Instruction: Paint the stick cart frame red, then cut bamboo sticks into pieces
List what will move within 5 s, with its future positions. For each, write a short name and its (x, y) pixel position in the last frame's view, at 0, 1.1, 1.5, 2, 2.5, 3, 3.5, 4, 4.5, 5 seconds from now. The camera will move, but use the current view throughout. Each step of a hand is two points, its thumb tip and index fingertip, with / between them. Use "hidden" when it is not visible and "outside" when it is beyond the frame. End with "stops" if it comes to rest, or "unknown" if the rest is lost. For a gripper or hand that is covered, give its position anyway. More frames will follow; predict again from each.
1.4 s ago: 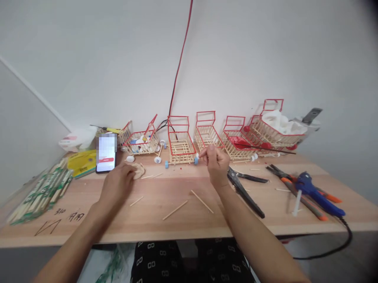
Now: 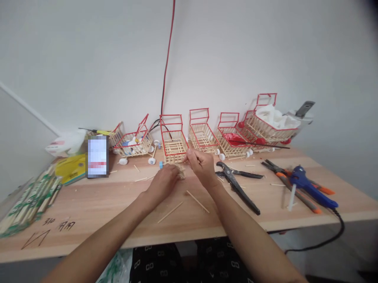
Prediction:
bunch of packaged bamboo chopsticks: hidden hidden hidden hidden hidden (24, 199) (11, 197) outside (17, 203) (131, 202)
pile of short bamboo pieces: (180, 172) (146, 169) (132, 168) stops
thin red paintbrush: (193, 151) (191, 153) (189, 155) (189, 159) (186, 167) (185, 168) (185, 167) (185, 168) (197, 164) hidden
bamboo stick: (198, 201) (198, 201) (198, 201) (198, 201) (198, 201) (198, 201) (198, 201) (198, 201) (198, 201) (196, 191)
right hand: (188, 151)/(184, 163) (185, 153)/(183, 164) (183, 155)/(183, 166) (181, 157)/(181, 167) (177, 163)/(177, 172) (176, 164)/(176, 173) (176, 164)/(176, 173) (176, 164)/(176, 174) (188, 163)/(190, 171) (201, 188)/(200, 193)

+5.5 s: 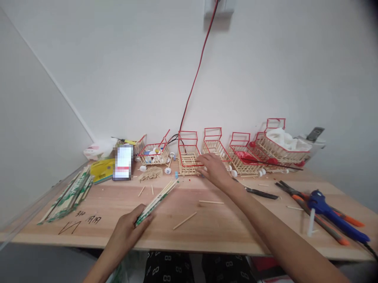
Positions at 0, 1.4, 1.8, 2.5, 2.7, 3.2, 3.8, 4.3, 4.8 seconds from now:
stick cart with white wheels: (214, 148) (214, 148) (214, 148) (214, 148) (219, 148) (228, 138) (195, 136) (199, 136) (193, 142)
bunch of packaged bamboo chopsticks: (156, 203) (155, 204) (152, 201) (153, 196) (153, 197) (154, 198) (148, 198) (132, 202) (132, 202)
left hand: (152, 215)/(147, 222) (152, 215)/(149, 221) (150, 215)/(148, 216) (149, 208)/(147, 208) (149, 208)/(147, 208) (150, 208)/(148, 210) (141, 206)/(141, 204) (168, 179)/(169, 172) (180, 171)/(181, 172)
right hand: (197, 169)/(195, 162) (194, 165)/(196, 165) (228, 146)/(224, 143) (220, 161)/(222, 162) (223, 160)/(224, 160) (236, 150)/(237, 151) (203, 144)/(205, 144) (207, 142)/(209, 143) (195, 151)/(198, 150)

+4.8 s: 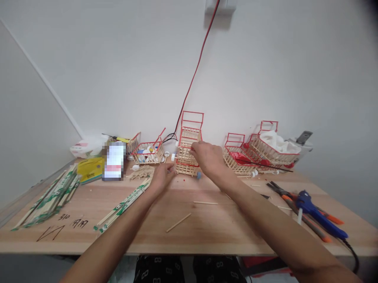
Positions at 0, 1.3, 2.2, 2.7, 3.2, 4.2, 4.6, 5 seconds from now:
stick cart with blue wheels: (187, 167) (187, 167) (187, 167) (187, 167) (187, 167) (187, 167) (187, 167) (214, 167)
stick cart with white wheels: (190, 141) (188, 146) (188, 146) (188, 146) (188, 146) (188, 146) (188, 146) (206, 147)
right hand: (191, 151)/(195, 151) (220, 164)/(219, 163) (206, 182)/(206, 180) (234, 165)/(234, 167) (217, 169)/(218, 167) (214, 180)/(216, 178) (206, 193)/(207, 191) (211, 196)/(211, 195)

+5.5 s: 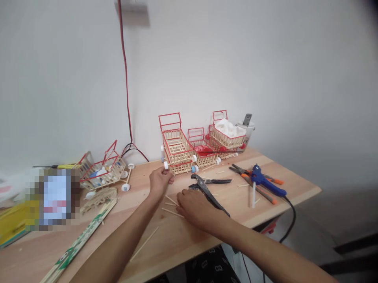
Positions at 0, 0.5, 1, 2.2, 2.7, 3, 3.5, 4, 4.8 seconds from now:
bunch of packaged bamboo chopsticks: (80, 243) (80, 243) (80, 243) (80, 243) (80, 243) (80, 243) (80, 243) (80, 243) (102, 228)
bamboo stick: hidden hidden hidden (207, 177) (206, 184) (181, 199) (160, 201) (150, 197) hidden
short bamboo stick: (172, 200) (178, 207) (178, 207) hidden hidden hidden hidden hidden hidden
left hand: (174, 173)/(172, 171) (168, 175)/(167, 171) (180, 198)/(182, 195) (185, 204)/(184, 208) (164, 210)/(164, 216) (153, 216)/(154, 223) (163, 203)/(165, 203) (151, 197)/(155, 204) (93, 237)/(103, 230)
right hand: (178, 207)/(181, 203) (220, 180)/(217, 177) (218, 176)/(214, 172) (214, 179)/(214, 181) (204, 179)/(206, 182) (182, 193)/(183, 198) (159, 185)/(159, 187) (150, 189)/(154, 195) (160, 199)/(163, 201)

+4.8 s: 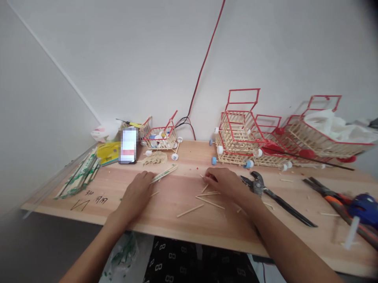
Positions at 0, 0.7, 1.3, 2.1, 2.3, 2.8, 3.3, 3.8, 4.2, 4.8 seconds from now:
bunch of packaged bamboo chopsticks: (155, 179) (181, 165) (198, 173) (203, 176) (201, 176) (211, 175) (208, 164) (203, 166) (195, 176) (187, 170)
left hand: (151, 184)/(156, 181) (179, 169)/(177, 178) (197, 176)/(196, 186) (195, 195)/(195, 203) (198, 194)/(198, 202) (205, 196)/(204, 204) (211, 186)/(209, 199) (184, 151)/(187, 152) (191, 144)/(196, 148) (177, 144)/(179, 148)
right hand: (206, 178)/(208, 181) (202, 167)/(197, 164) (207, 160)/(206, 168) (211, 157)/(205, 160) (208, 159)/(203, 163) (225, 150)/(211, 152) (208, 159)/(198, 170) (202, 168)/(199, 187) (194, 180)/(195, 199) (194, 183)/(197, 196)

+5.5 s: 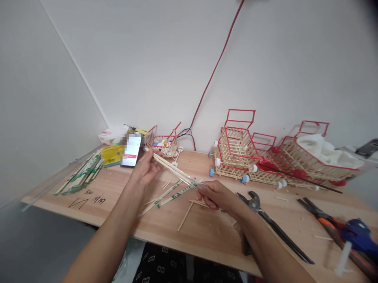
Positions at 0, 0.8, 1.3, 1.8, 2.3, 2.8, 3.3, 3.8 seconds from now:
bunch of packaged bamboo chopsticks: (169, 167) (156, 174) (146, 180) (141, 184) (144, 190) (184, 198) (197, 188) (175, 176)
single green-printed chopstick pack: (177, 195) (177, 195) (177, 195) (177, 195) (177, 195) (206, 185) (214, 169) (204, 201)
empty plastic chopstick wrappers: (190, 180) (187, 173) (182, 172) (211, 164) (219, 158) (240, 159) (227, 156) (197, 170)
right hand: (198, 185)/(200, 200) (205, 177)/(207, 190) (203, 177)/(200, 190) (212, 170)/(210, 175) (208, 172)/(209, 173) (218, 165)/(211, 172) (206, 171)/(202, 186) (193, 191)/(202, 213)

